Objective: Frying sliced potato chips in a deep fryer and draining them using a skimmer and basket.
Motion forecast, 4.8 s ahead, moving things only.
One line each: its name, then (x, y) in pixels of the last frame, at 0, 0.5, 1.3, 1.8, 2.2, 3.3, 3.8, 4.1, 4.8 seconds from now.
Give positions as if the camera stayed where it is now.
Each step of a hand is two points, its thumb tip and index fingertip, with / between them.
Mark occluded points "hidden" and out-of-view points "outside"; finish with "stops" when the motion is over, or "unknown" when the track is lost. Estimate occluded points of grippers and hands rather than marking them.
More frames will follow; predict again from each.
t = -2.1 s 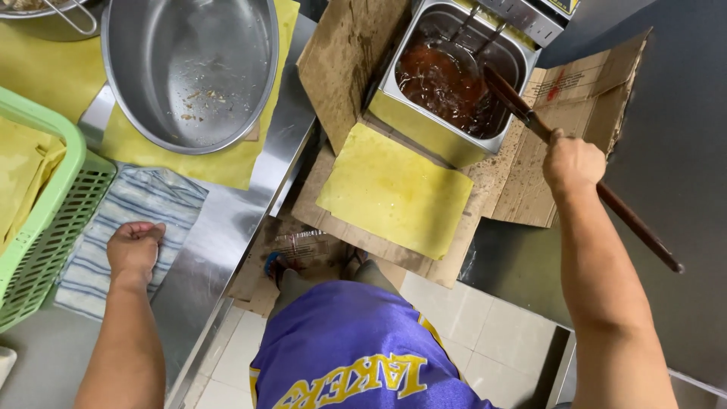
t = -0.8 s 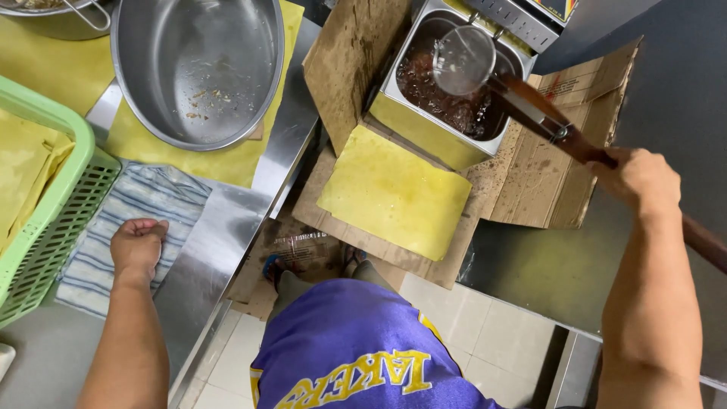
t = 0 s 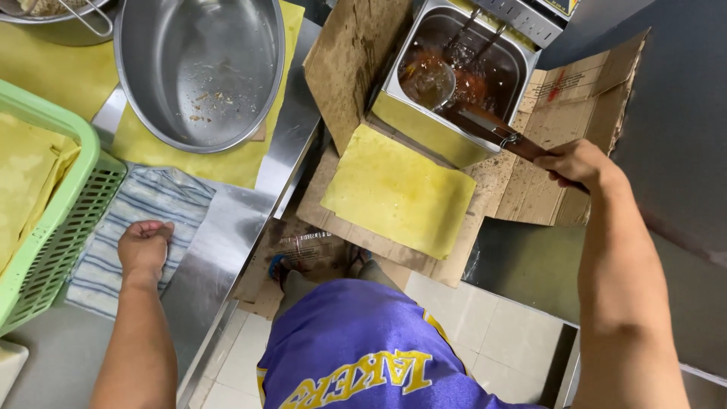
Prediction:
wooden-handled mesh skimmer: (513, 141) (492, 190) (485, 208) (481, 199) (369, 177) (255, 119) (201, 134) stops
left hand: (170, 224)/(161, 226) (170, 226)/(161, 227) (169, 224)/(160, 225) (177, 227)/(168, 227) (179, 232)/(172, 231) (182, 261)/(178, 257) (181, 260)/(178, 256) (183, 265)/(179, 262) (266, 343)/(275, 344)
right hand: (536, 162)/(537, 165) (496, 229)/(500, 232) (484, 241)/(484, 250) (481, 240)/(476, 238) (388, 231)/(394, 209) (259, 181)/(265, 145) (239, 215)/(239, 182) (439, 262)/(455, 233) outside

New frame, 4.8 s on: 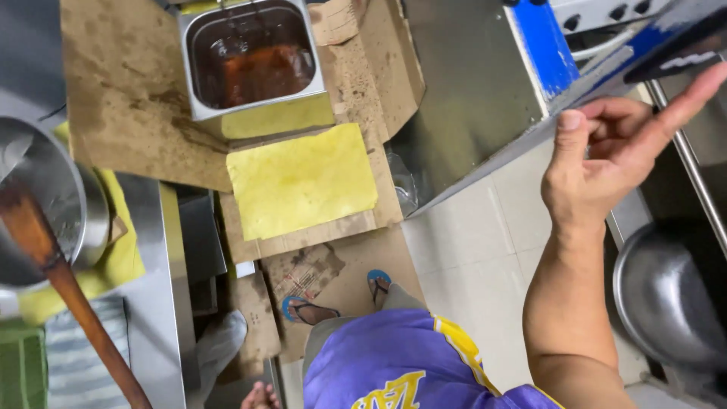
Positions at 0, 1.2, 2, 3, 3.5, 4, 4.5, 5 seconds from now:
green plastic basket lined with yellow paper: (20, 366) (20, 366) (20, 366) (20, 366) (20, 366) (20, 366) (20, 366) outside
left hand: (264, 379)/(276, 375) outside/(168, 394) outside outside outside outside outside outside
right hand: (576, 105)/(709, 90) (334, 313)/(330, 290) (228, 335)/(230, 320) outside outside outside outside outside

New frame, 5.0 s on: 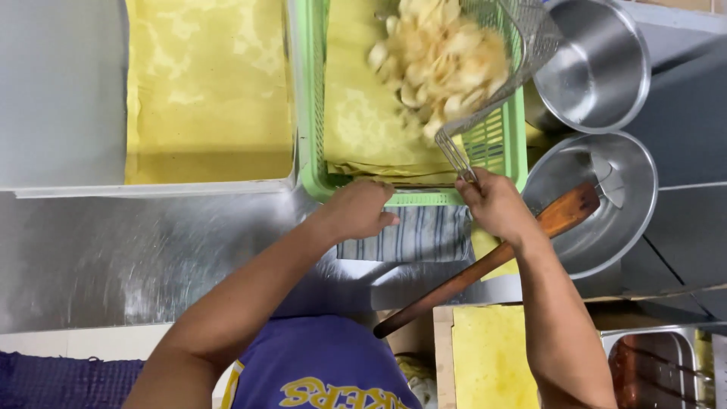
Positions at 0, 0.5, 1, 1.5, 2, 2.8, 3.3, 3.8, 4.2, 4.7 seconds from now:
wooden-handled mesh skimmer: (538, 228) (538, 228) (538, 228) (538, 228) (538, 228) (538, 228) (538, 228) (532, 239) (586, 320) (559, 335)
wire fry basket: (494, 57) (470, 38) (436, 17) (470, 72) (659, 152) outside outside outside stops
green plastic basket lined with yellow paper: (409, 91) (404, 91) (400, 87) (410, 93) (419, 92) (436, 124) (445, 107) (425, 96) (407, 104) (403, 108)
batch of fried potato chips: (441, 62) (389, 96) stops
left hand: (393, 216)/(385, 201) (390, 205)/(388, 189) (387, 208)/(388, 191) (388, 206)/(388, 189) (391, 208)/(390, 186) (386, 209)/(373, 182) (389, 210)/(377, 185) stops
right hand: (462, 187)/(461, 188) (453, 173)/(453, 162) (462, 157)/(451, 131) (476, 220)/(471, 182) (548, 275)/(542, 271) outside outside (477, 267)/(471, 268) (523, 373)/(528, 365) outside/(521, 393)

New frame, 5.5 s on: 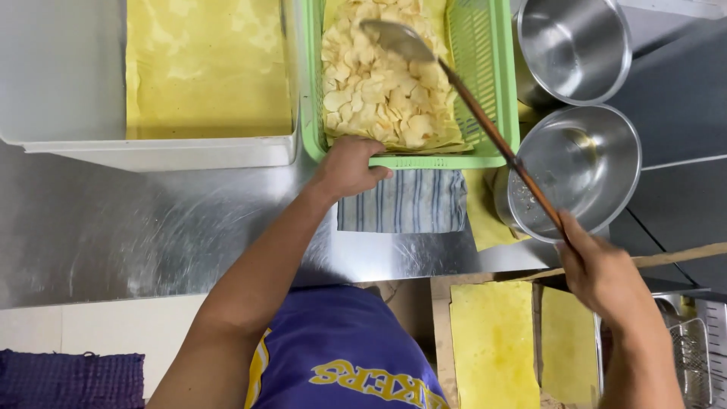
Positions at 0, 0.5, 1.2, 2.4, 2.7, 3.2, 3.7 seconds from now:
wooden-handled mesh skimmer: (515, 162) (547, 173) (541, 159) (582, 182) (550, 175) (540, 174) (540, 174)
green plastic basket lined with yellow paper: (407, 62) (401, 64) (405, 67) (404, 65) (397, 60) (395, 34) (423, 102)
left hand: (392, 173)/(381, 163) (390, 175)/(372, 169) (392, 174)/(379, 164) (392, 172)/(383, 148) (386, 170)/(380, 142) (390, 164)/(384, 140) unknown
right hand: (562, 252)/(559, 213) (609, 273)/(608, 231) (608, 269)/(608, 222) (562, 267)/(583, 244) (521, 242)/(542, 225) (509, 326)/(522, 318) outside

